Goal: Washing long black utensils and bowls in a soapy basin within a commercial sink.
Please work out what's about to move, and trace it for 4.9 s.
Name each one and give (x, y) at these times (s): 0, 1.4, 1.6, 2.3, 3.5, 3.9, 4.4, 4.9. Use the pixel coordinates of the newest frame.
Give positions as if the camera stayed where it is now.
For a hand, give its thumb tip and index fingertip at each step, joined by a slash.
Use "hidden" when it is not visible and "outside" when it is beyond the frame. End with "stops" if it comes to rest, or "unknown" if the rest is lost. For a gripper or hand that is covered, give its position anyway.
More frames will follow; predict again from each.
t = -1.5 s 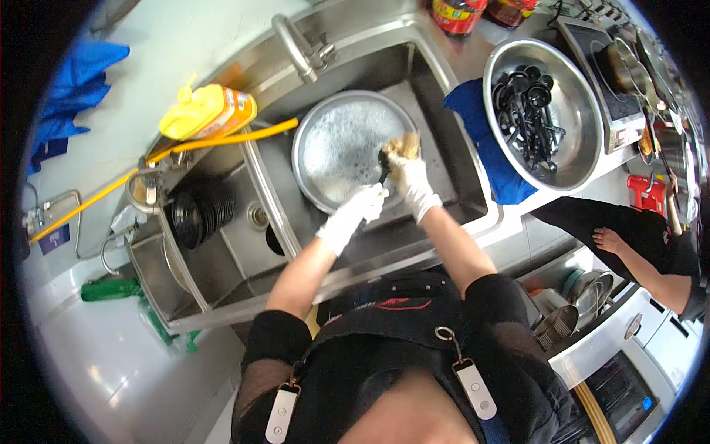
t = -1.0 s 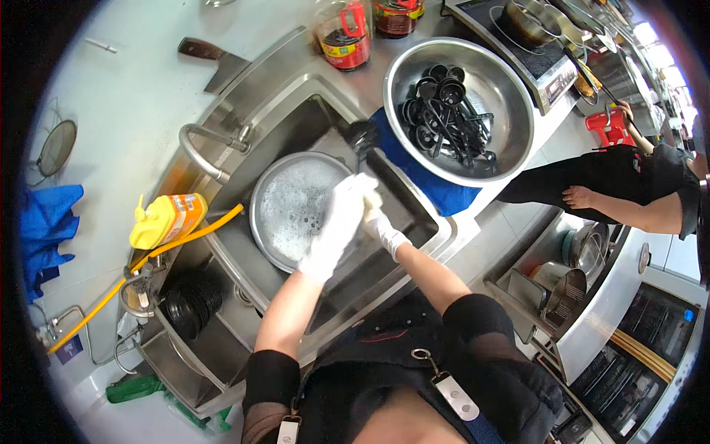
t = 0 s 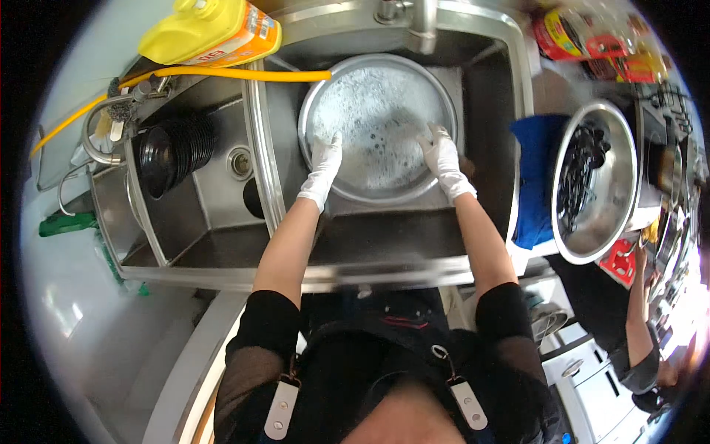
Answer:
bundle of black chopsticks: hidden (385, 127) (397, 119) (407, 126) (376, 151) (376, 134) (377, 114) (379, 118)
single black chopstick: hidden (336, 109) (315, 115) (349, 135) (348, 146) hidden hidden hidden
left hand: (339, 132)/(324, 128) (349, 120)/(353, 112) (322, 118)/(330, 120) (366, 138)/(371, 150) (351, 127)/(339, 128) (350, 121)/(349, 113) (368, 105)/(371, 112) (365, 109)/(364, 118)
right hand: (421, 140)/(435, 128) (412, 98)/(407, 92) (458, 93)/(449, 89) (475, 85)/(463, 80) (386, 157)/(392, 134) (377, 110)/(377, 109) (387, 105)/(388, 96) (396, 106)/(395, 98)

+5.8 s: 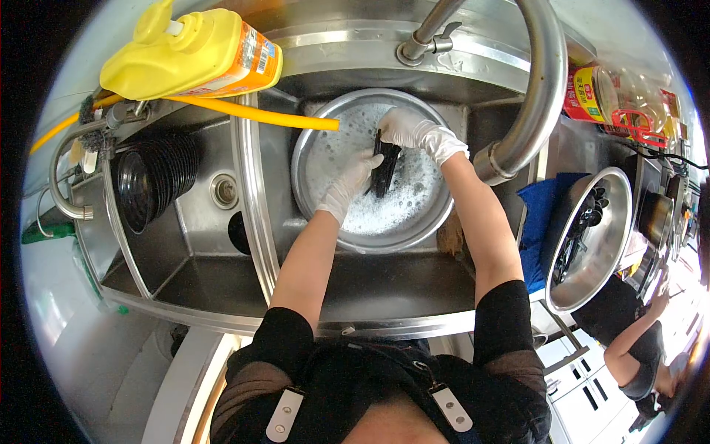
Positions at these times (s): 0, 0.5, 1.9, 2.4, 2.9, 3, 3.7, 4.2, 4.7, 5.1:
bundle of black chopsticks: (384, 162) (383, 155) (386, 168) (375, 158) (383, 174) (393, 171) (386, 174) (375, 182) (380, 168) (380, 163)
left hand: (383, 155)/(390, 153) (363, 153)/(372, 147) (352, 129)/(367, 126) (332, 133)/(353, 131) (338, 136)/(358, 128) (340, 137)/(359, 129) (367, 174)/(383, 180) (360, 177)/(381, 181) (363, 170)/(364, 156) (390, 173)/(379, 159)
right hand: (385, 137)/(387, 135) (427, 96)/(421, 92) (354, 136)/(363, 122) (391, 109)/(384, 116) (342, 146)/(353, 127) (349, 140)/(361, 124) (381, 165)/(387, 166) (367, 195)/(375, 189) (367, 180)/(378, 171) (363, 178)/(373, 164)

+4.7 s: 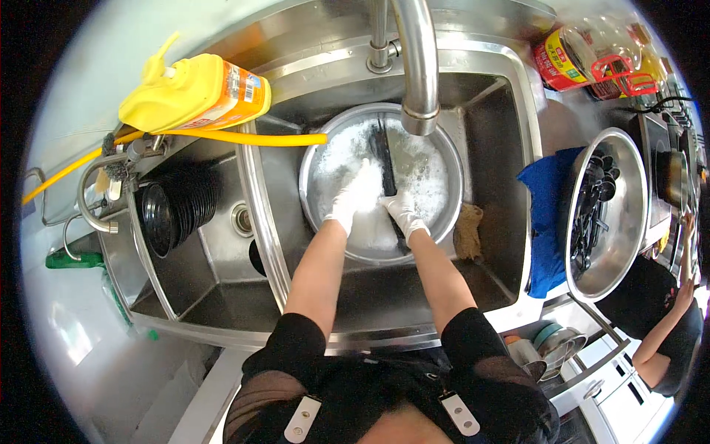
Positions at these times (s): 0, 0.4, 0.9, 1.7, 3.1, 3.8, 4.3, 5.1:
tan dishcloth: (468, 231) (468, 231) (468, 231) (468, 231) (407, 191) (377, 184) (396, 189) (396, 213)
bundle of black chopsticks: (389, 183) (385, 176) (377, 158) (393, 198) (365, 190) (399, 169) (373, 192) (381, 202)
left hand: (372, 186)/(371, 172) (394, 184)/(382, 171) (402, 169)/(375, 146) (404, 200)/(395, 202) (377, 200)/(378, 199) (405, 203)/(399, 180) (388, 197)/(388, 191) (391, 213)/(393, 204)
right hand: (378, 197)/(388, 186) (371, 192)/(379, 178) (367, 191)/(368, 180) (423, 208)/(419, 193) (418, 167)/(418, 166) (386, 158)/(402, 154) (404, 182)/(426, 149) (402, 215)/(399, 190)

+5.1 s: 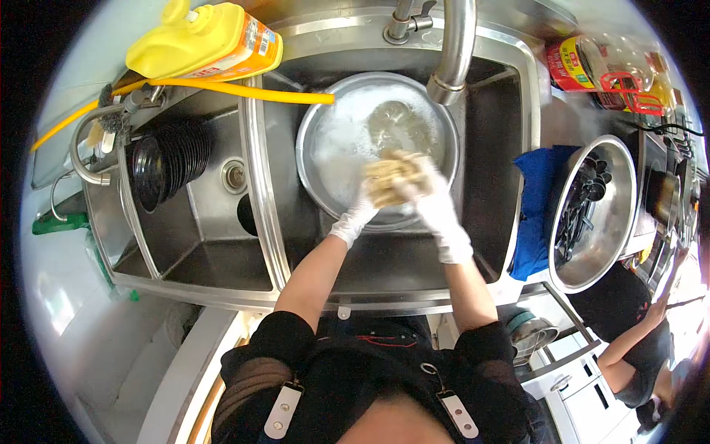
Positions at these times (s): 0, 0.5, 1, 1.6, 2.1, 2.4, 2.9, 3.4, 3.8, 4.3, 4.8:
tan dishcloth: (393, 179) (410, 154) (408, 153) (371, 238) (366, 207) (381, 196) (411, 165) (371, 145) (416, 129) (372, 165) (361, 168)
bundle of black chopsticks: (375, 168) (378, 174) (373, 170) (386, 233) (353, 200) (360, 194) (355, 186) (366, 194) (358, 180) (346, 173) (343, 180)
left hand: (385, 180)/(386, 172) (384, 171)/(385, 162) (386, 182)/(378, 175) (378, 214)/(388, 209) (360, 195)/(369, 207) (364, 194)/(373, 195) (361, 198)/(371, 195) (371, 228)/(369, 229) (360, 233)/(358, 224) (332, 195)/(335, 176) (327, 197)/(324, 184)
right hand: (398, 181)/(398, 157) (429, 149)/(426, 133) (426, 150)/(426, 144) (378, 216)/(378, 215) (347, 226)/(369, 212) (384, 202)/(394, 191) (407, 171)/(406, 161) (367, 148)/(366, 137) (414, 129)/(417, 122) (369, 177)/(369, 164) (354, 177)/(349, 166)

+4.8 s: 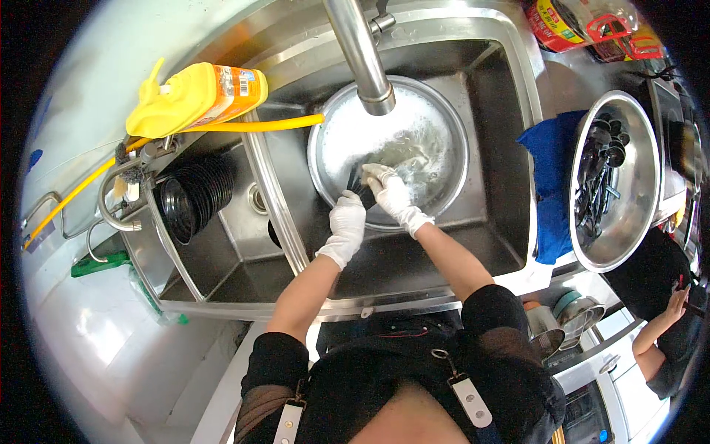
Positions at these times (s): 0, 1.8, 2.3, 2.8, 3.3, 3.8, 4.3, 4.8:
tan dishcloth: (373, 174) (417, 160) (417, 160) (417, 160) (417, 160) (417, 160) hidden hidden
bundle of black chopsticks: (362, 186) hidden (387, 154) (377, 153) (382, 162) (385, 174) (423, 174) (417, 168)
left hand: (349, 205)/(344, 194) (352, 122)/(362, 119) (347, 125)/(366, 119) (358, 157)/(352, 168) (391, 175)/(395, 180) (343, 176)/(366, 197) (368, 178)/(389, 173) (373, 168)/(388, 160)
right hand: (370, 183)/(363, 173) (361, 126)/(372, 113) (410, 116)/(398, 121) (386, 140)/(391, 142) (392, 162)/(399, 147) (373, 198)/(373, 175) (402, 191)/(406, 183) (399, 206)/(399, 190)

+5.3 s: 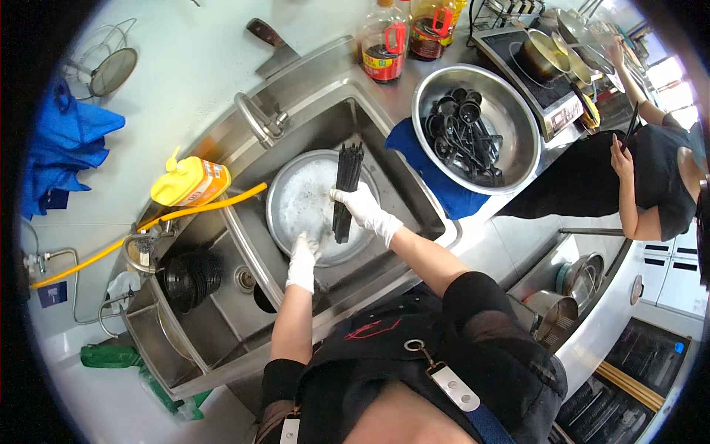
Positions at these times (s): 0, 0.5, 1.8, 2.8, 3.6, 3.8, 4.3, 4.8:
round metal wash basin: (323, 208) (323, 208) (321, 211) (329, 212) (334, 226) (331, 226) (317, 233) (307, 243)
bundle of black chopsticks: (346, 192) (495, 106) (468, 144) stops
left hand: (303, 234)/(312, 236) (301, 238)/(314, 237) (234, 295)/(236, 296) (306, 262)/(310, 265) (296, 273)/(296, 277) (286, 272)/(289, 280) (265, 289)/(269, 288) (260, 311)/(267, 316)
right hand: (330, 194)/(332, 193) (464, 116)/(463, 106) (365, 236)/(369, 226) (368, 171)/(376, 159) (364, 165)/(372, 171) (368, 161)/(375, 167) (349, 155)/(350, 169) (322, 155)/(318, 165)

